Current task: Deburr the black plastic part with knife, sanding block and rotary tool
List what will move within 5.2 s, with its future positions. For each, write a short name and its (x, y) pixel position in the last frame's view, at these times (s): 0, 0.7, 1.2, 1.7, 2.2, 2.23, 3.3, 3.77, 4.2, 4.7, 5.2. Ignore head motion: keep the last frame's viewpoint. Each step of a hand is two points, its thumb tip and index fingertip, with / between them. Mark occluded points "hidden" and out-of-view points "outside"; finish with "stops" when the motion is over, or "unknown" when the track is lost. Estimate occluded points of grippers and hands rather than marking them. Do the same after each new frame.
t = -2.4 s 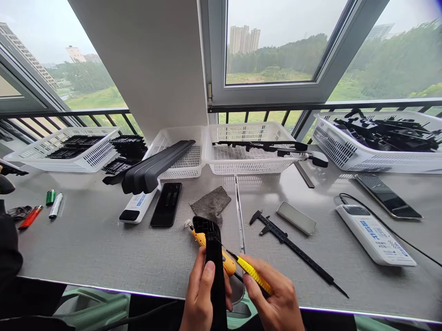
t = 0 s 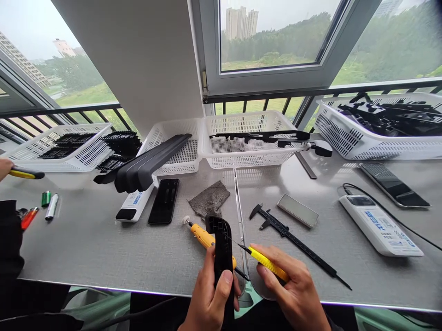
yellow utility knife: (264, 261) (264, 260) (256, 255) (260, 254) (258, 257) (258, 257) (253, 226) (253, 225) (256, 234) (262, 239) (262, 237)
right hand: (258, 261)/(247, 248) (254, 261)/(245, 246) (248, 258)/(241, 242) (250, 256)/(241, 241) (250, 255)/(241, 242) (251, 255)/(242, 242) (232, 231)/(241, 225) (234, 224)/(240, 227) (236, 235)/(244, 238) (241, 240)/(250, 241) (239, 239)/(248, 244)

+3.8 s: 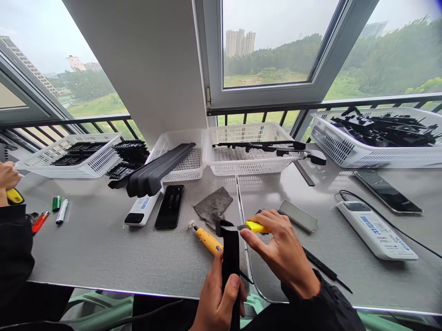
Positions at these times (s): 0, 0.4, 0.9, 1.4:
yellow utility knife: (256, 227) (260, 236) (265, 242) (265, 240)
right hand: (238, 226)/(244, 230) (240, 237)/(248, 241) (245, 243)/(254, 244) (244, 241)/(251, 247)

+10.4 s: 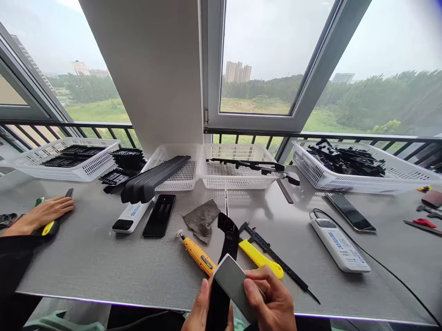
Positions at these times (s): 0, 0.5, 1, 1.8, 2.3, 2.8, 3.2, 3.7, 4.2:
long black plastic part: hidden (225, 269) (213, 258) (226, 255) (223, 261) (223, 254) (222, 250) (231, 255) (224, 255)
grey sanding block: (237, 287) (229, 313) (222, 313) (237, 304) (244, 273) (239, 273) (226, 297) (237, 291) (240, 279)
right hand: (250, 272)/(248, 275) (235, 292)/(236, 294) (232, 313)/(226, 293) (254, 286)/(241, 268) (255, 279)/(245, 254) (251, 274)/(240, 250) (244, 286)/(232, 262) (243, 274)/(248, 285) (237, 281)/(238, 290)

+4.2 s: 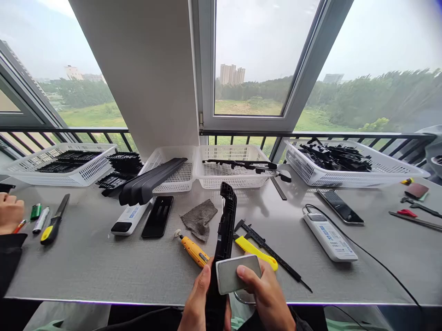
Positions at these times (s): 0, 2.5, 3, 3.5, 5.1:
long black plastic part: (222, 253) (219, 253) (219, 253) (218, 253) (216, 264)
grey sanding block: (238, 274) (231, 322) (238, 299) (245, 311) (272, 286)
left hand: (204, 264)/(221, 262) (212, 256)/(223, 279) unknown
right hand: (234, 275)/(236, 285) (238, 302)/(234, 321) (244, 300)/(237, 321) (242, 303)/(242, 328) (264, 276)/(260, 276)

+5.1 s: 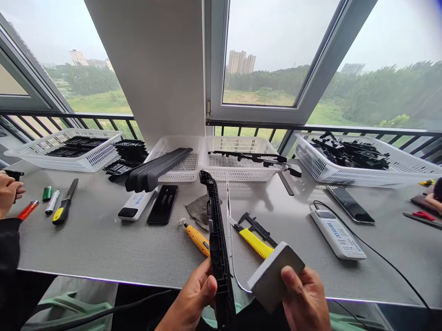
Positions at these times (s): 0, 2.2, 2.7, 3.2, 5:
long black plastic part: (220, 253) (217, 240) (212, 243) (218, 242) hidden
grey sanding block: (275, 277) (243, 289) (237, 299) (230, 310) (215, 267)
left hand: (214, 278)/(233, 256) (213, 272)/(227, 249) (204, 262)/(221, 243) (206, 260)/(223, 245) unknown
right hand: (267, 267)/(263, 266) (244, 272)/(243, 290) unknown

